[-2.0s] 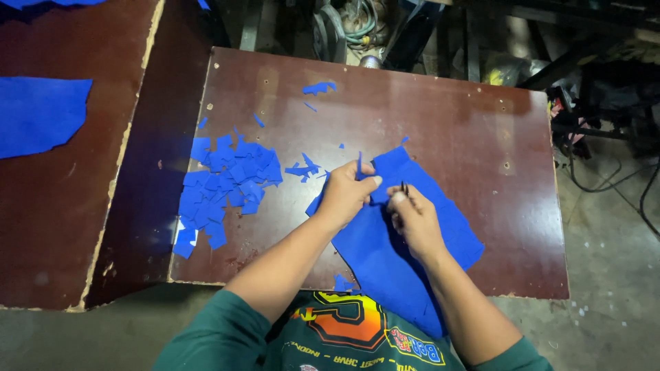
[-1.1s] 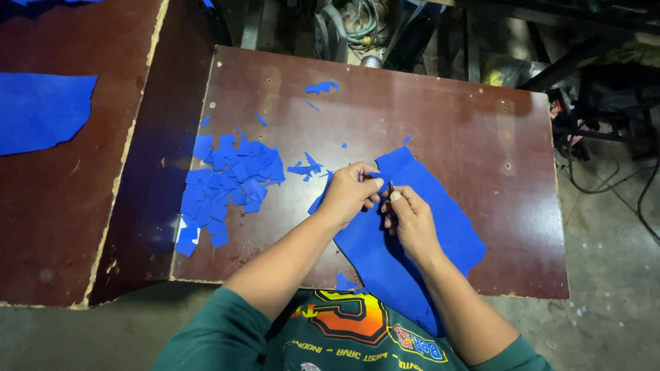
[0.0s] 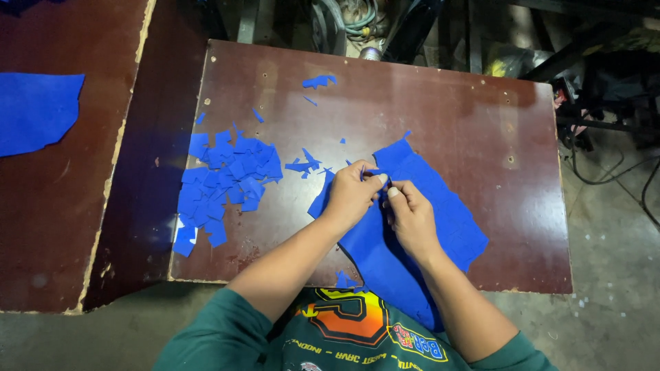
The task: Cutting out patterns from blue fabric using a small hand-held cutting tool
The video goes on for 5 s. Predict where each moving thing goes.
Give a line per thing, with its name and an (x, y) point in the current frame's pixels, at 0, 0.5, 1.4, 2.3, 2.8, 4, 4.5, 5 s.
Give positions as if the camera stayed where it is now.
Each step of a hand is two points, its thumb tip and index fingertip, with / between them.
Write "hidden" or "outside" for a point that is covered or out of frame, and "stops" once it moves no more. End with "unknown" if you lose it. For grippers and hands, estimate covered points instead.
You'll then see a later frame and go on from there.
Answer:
red-handled thread snips: (390, 188) (391, 185) (393, 184) (407, 197) (397, 188) (398, 186) (414, 182) (413, 190)
small blue fabric cutout: (375, 172) (377, 173) (379, 175) (387, 181) (387, 183) (390, 185) (391, 194) (385, 176)
left hand: (384, 180)/(383, 178) (386, 181)/(385, 181) (387, 181)/(385, 181) (379, 180)/(381, 181) (381, 180)/(383, 183) (386, 183)/(385, 186) (383, 194)/(390, 192) (382, 183)/(384, 180)
right hand: (393, 191)/(383, 192) (396, 189)/(385, 192) (397, 186)/(385, 190) (412, 186)/(399, 176) (401, 193)/(388, 193) (402, 188)/(392, 195) (411, 181)/(401, 180) (410, 183)/(402, 187)

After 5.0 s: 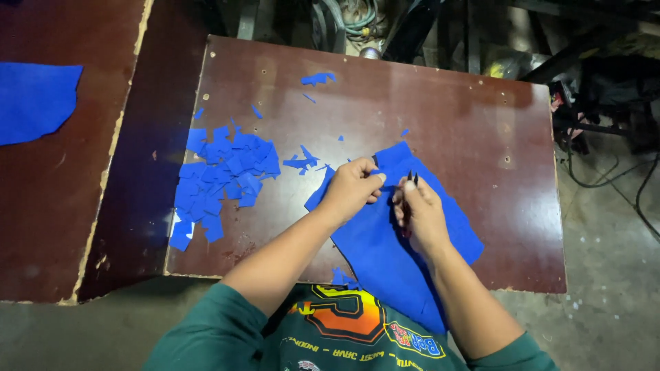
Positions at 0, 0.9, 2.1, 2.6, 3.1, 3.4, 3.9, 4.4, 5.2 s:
red-handled thread snips: (410, 188) (393, 188) (394, 187) (395, 188) (396, 187) (397, 185) (398, 186) (404, 184) (430, 193)
right hand: (407, 181)/(399, 184) (397, 189)/(383, 189) (398, 187)/(387, 192) (398, 189)/(388, 195) (400, 189)/(390, 197) (401, 188)/(394, 202) (400, 188)/(395, 202) (406, 186)/(399, 196) (425, 173)/(426, 172)

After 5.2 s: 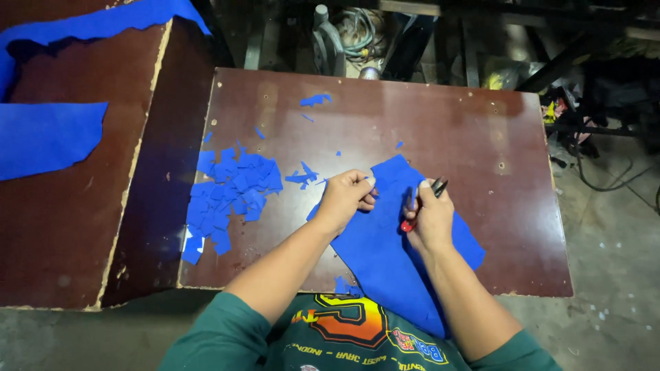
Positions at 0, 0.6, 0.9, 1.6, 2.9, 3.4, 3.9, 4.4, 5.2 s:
large blue fabric sheet: (397, 242) (397, 242) (407, 231) (432, 200) (439, 183) (429, 166) (429, 138) (424, 147) (428, 151)
red-handled thread snips: (427, 201) (417, 198) (460, 170) hidden hidden hidden hidden hidden (391, 220)
small blue fabric cutout: (372, 185) (301, 163) (265, 151) stops
left hand: (371, 182)/(375, 186) (293, 161)/(285, 137) (367, 211)/(363, 185) (360, 177)/(347, 152) (352, 176)/(353, 175) (354, 171)/(354, 172) (349, 169)/(352, 169) (356, 173)/(354, 171) (360, 186)/(362, 184)
right hand: (420, 182)/(421, 182) (406, 184)/(407, 182) (447, 165)/(446, 162) (426, 197)/(422, 183) (380, 172)/(366, 160) (408, 175)/(395, 162) (412, 179)/(404, 166) (409, 201)/(404, 186) (395, 206)/(378, 203)

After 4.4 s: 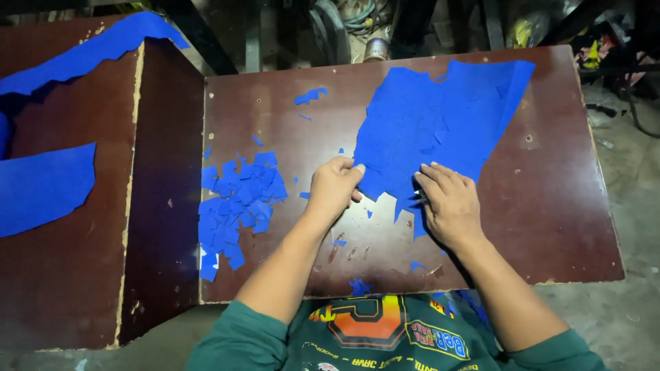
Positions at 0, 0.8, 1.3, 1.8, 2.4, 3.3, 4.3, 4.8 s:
large blue fabric sheet: (433, 132) (438, 136) (429, 140) (407, 131) (413, 133) (414, 128) (411, 131) (409, 132)
red-handled thread snips: hidden (405, 216) (439, 187) (415, 226) (413, 230) hidden (401, 218) (400, 216)
left hand: (362, 169)/(360, 166) (368, 182)/(371, 179) (371, 203)/(376, 200) (374, 201)/(376, 195) (395, 200)/(393, 197) (380, 198)/(379, 189) (386, 201)/(387, 199) (384, 207)/(386, 201)
right hand: (423, 191)/(416, 176) (407, 201)/(389, 198) (445, 170)/(422, 167) (416, 219)/(397, 217) (409, 214)/(396, 216) (402, 211)/(392, 229) (403, 218)/(390, 222) (402, 217)/(389, 222)

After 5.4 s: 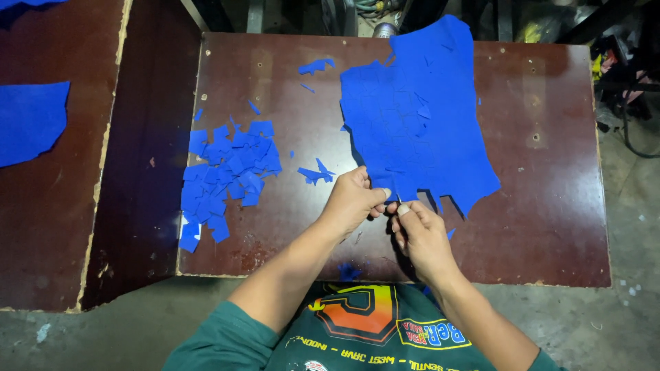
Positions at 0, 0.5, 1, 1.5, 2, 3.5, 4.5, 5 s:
right hand: (402, 209)/(389, 211) (401, 209)/(389, 212) (401, 209)/(390, 211) (400, 208)/(388, 217) (400, 209)/(390, 227) (400, 207)/(393, 228) (401, 209)/(394, 230) (398, 211)/(391, 233)

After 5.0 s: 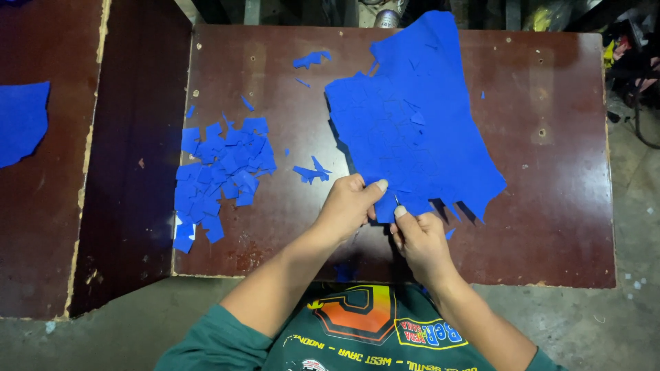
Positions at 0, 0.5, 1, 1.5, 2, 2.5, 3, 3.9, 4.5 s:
large blue fabric sheet: (411, 122) (409, 124) (409, 123) (407, 125) (436, 139) (469, 183) (464, 178) (457, 168) (456, 168)
red-handled thread snips: (397, 205) (396, 205) (396, 205) (393, 219) (435, 173) (419, 205) (394, 188) (384, 181) (381, 180)
left hand: (382, 183)/(379, 198) (381, 187)/(380, 199) (380, 187)/(379, 199) (376, 189)/(374, 198) (383, 194)/(383, 185) (380, 163)/(383, 155) (378, 161)/(377, 153) (366, 154)/(371, 154) (371, 157)/(372, 159)
right hand: (397, 210)/(390, 233) (395, 208)/(389, 232) (397, 209)/(391, 232) (391, 222)/(386, 254) (439, 170)/(427, 164) (434, 192)/(420, 181) (395, 184)/(380, 184) (387, 178)/(372, 182) (386, 178)/(372, 182)

